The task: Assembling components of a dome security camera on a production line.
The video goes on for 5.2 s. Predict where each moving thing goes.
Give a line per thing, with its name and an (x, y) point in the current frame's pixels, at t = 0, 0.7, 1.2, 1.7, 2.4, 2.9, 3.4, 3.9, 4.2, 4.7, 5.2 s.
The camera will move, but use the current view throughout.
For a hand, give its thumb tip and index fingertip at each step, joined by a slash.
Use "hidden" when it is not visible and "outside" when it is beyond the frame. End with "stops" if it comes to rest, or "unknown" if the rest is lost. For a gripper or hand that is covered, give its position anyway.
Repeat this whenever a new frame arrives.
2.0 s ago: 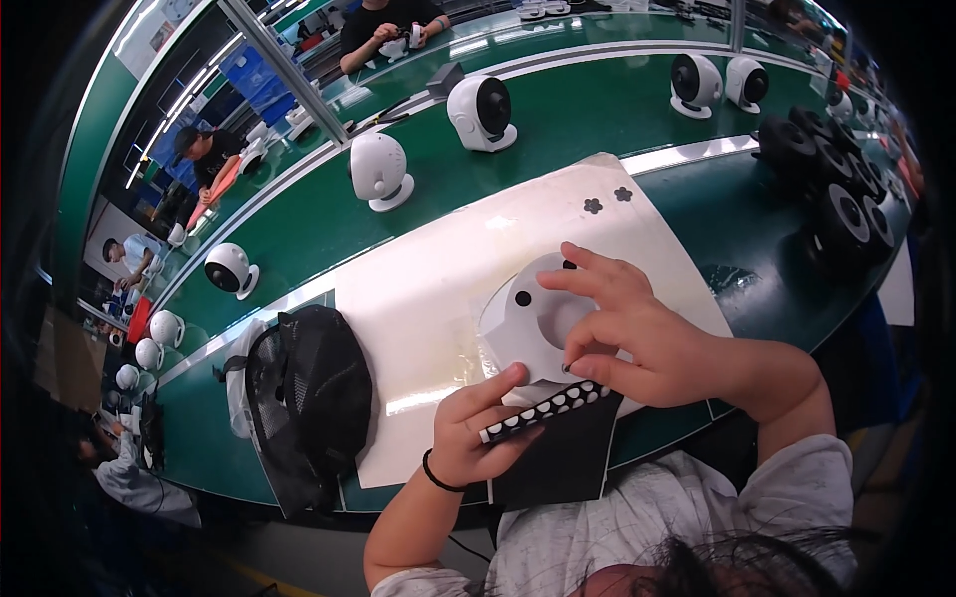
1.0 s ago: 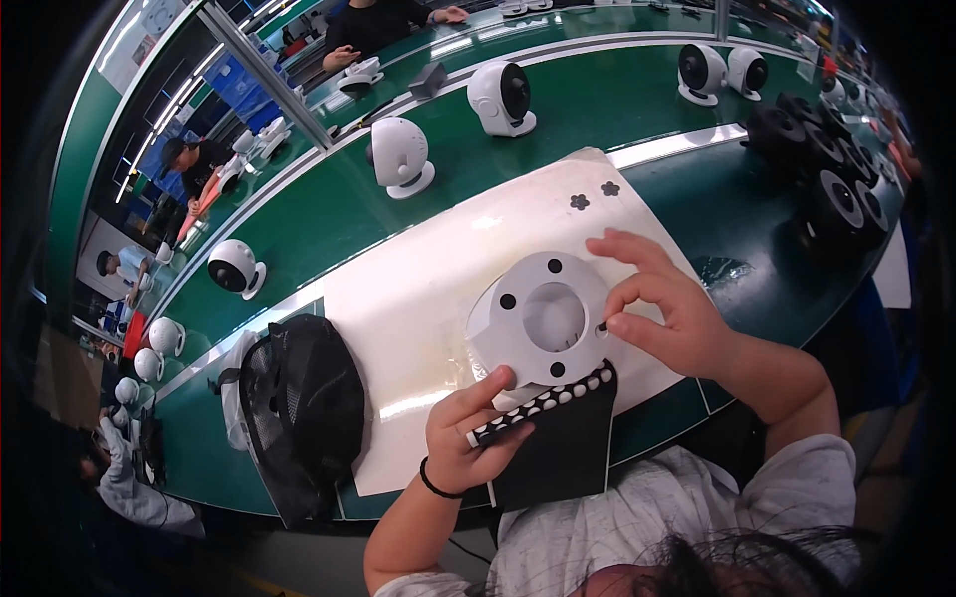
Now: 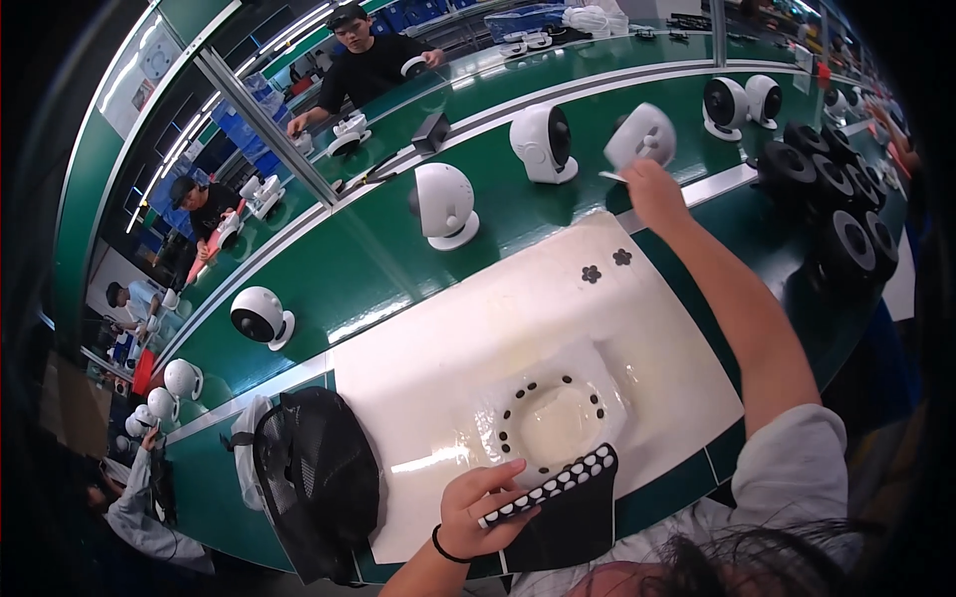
black sheet of adhesive pads: (562, 515) (556, 476) (540, 549) (531, 581) outside (554, 566) (564, 559) (562, 569) (552, 573) stops
white dome camera: (641, 142) (773, 99) stops
white dome camera: (542, 143) (553, 126) (539, 424) (509, 498) (540, 459) stops
left hand: (533, 504)/(525, 490) (530, 471)/(522, 455) (523, 541)/(519, 530) (518, 560)/(513, 554) (516, 563)/(515, 551) (532, 552)/(519, 549) (544, 546)/(530, 541) (537, 557)/(531, 540) (526, 562)/(521, 548) (524, 550)/(516, 549) (521, 561)/(508, 564)
right hand: (636, 185)/(632, 179) (577, 168)/(583, 156) (591, 439)/(579, 355) (523, 569)/(510, 555) outside (580, 483)/(565, 467) (604, 447)/(565, 423) (553, 473)/(495, 448) (543, 499)/(476, 484) (550, 545)/(546, 541) (601, 576)/(595, 546)

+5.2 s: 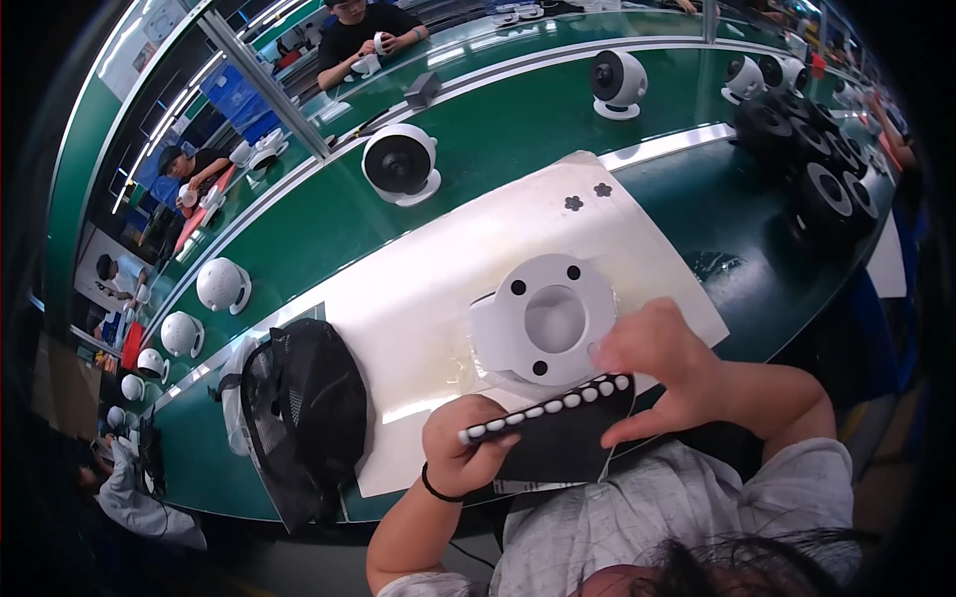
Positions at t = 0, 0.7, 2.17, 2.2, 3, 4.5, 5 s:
black sheet of adhesive pads: (556, 437) (584, 430) (557, 326) (555, 321) (567, 304) (598, 463) (556, 416)
white dome camera: (542, 319) (542, 319) outside (704, 54) stops
white dome camera: (617, 82) (617, 82) (617, 82) (617, 82) (681, 43) (594, 289) (540, 307)
left hand: (520, 429)/(506, 432) (544, 429)/(530, 426) (523, 305)/(494, 272) (522, 303)/(492, 273) (532, 281)/(522, 277) (548, 454)/(545, 434) (497, 413)/(493, 395)
right hand: (611, 428)/(601, 373) (634, 365)/(633, 351) (608, 97)/(610, 101) (618, 92)/(622, 97) (664, 86)/(679, 80) (595, 233)/(565, 214) (625, 370)/(598, 295)

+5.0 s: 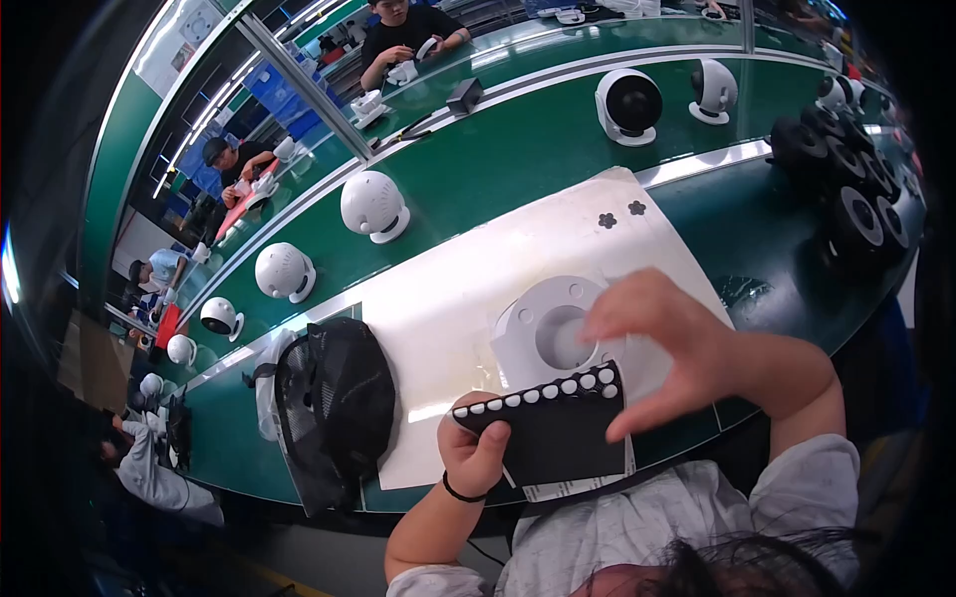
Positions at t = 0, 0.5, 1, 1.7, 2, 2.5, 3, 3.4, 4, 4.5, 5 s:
black sheet of adhesive pads: (556, 430) (564, 422) (552, 433) (565, 440) (557, 444) (541, 454) (543, 461) (547, 453) (564, 449) (564, 444) (580, 421)
white dome camera: (550, 331) (550, 331) (550, 331) (550, 331) (530, 342) (516, 353) (526, 345) (532, 339) (554, 340) (555, 339) (563, 329)
left hand: (503, 422)/(503, 405) (517, 422)/(489, 400) (517, 424)/(497, 410) (533, 433)/(525, 413) (532, 428)/(520, 407) (525, 435)/(517, 417) (525, 427)/(518, 412) (529, 417)/(522, 403) (539, 423)/(532, 410) (534, 416)/(529, 405) (545, 404)/(540, 390)
right hand: (612, 399)/(592, 333) (606, 385)/(603, 364) (602, 408)/(579, 406) (587, 293)/(556, 218) (579, 330)/(523, 306) (526, 341)/(468, 296) (551, 400)/(549, 399) (554, 395)/(550, 391) (601, 417)/(597, 408) (618, 363)/(612, 359) (607, 309)/(593, 277)

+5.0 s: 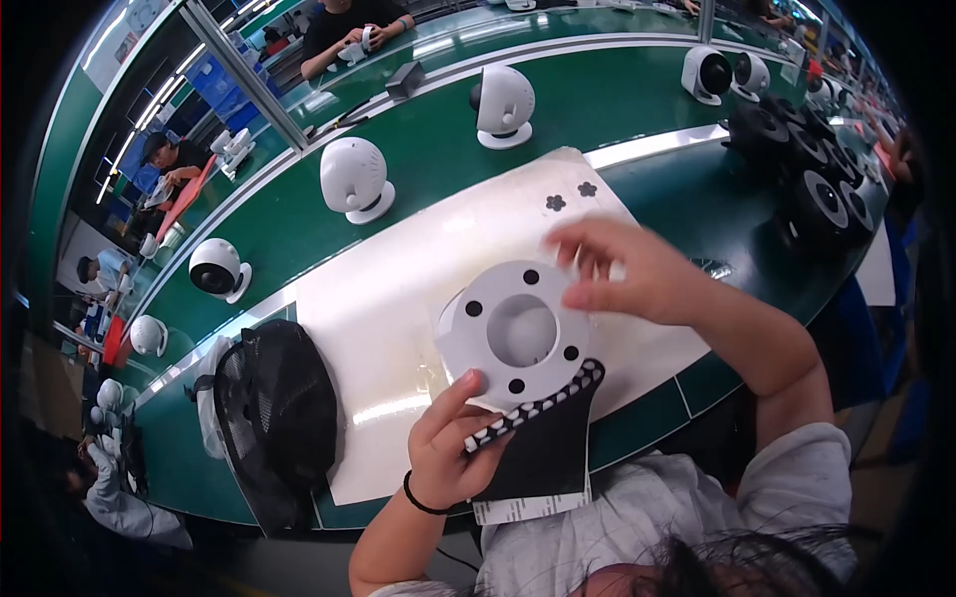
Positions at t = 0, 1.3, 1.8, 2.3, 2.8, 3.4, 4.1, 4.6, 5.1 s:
black sheet of adhesive pads: (541, 448) (491, 443) (525, 477) (540, 498) (503, 514) (494, 510) (496, 498) (485, 502) (480, 508)
white dome camera: (511, 334) (676, 96) stops
white dome camera: (503, 104) (533, 106) (507, 340) (493, 352) (493, 352) (493, 352) (493, 352) (481, 355) (482, 372)
left hand: (497, 428)/(489, 414) (468, 424)/(464, 387) (490, 465)/(486, 442) (494, 467)/(479, 461) (484, 468)/(464, 467) (483, 478)/(471, 469) (475, 478)/(459, 471) (464, 470)/(449, 460) (458, 475)/(443, 468)
right hand: (569, 314)/(549, 274) (524, 131)/(527, 117) (533, 304)/(520, 281) (555, 466)/(551, 414) (514, 483)/(499, 476) (510, 479)/(486, 486) (501, 349)/(439, 294) (488, 393)/(365, 417) (428, 387)/(347, 335)

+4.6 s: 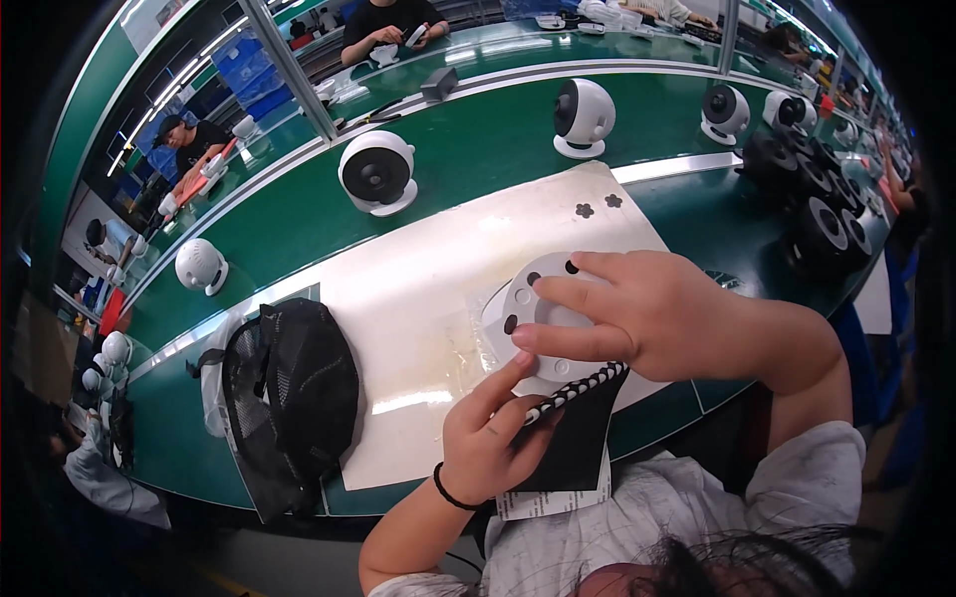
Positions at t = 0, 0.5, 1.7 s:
right hand: (598, 313)/(511, 319) (542, 311)/(483, 253) (577, 426)/(579, 418)

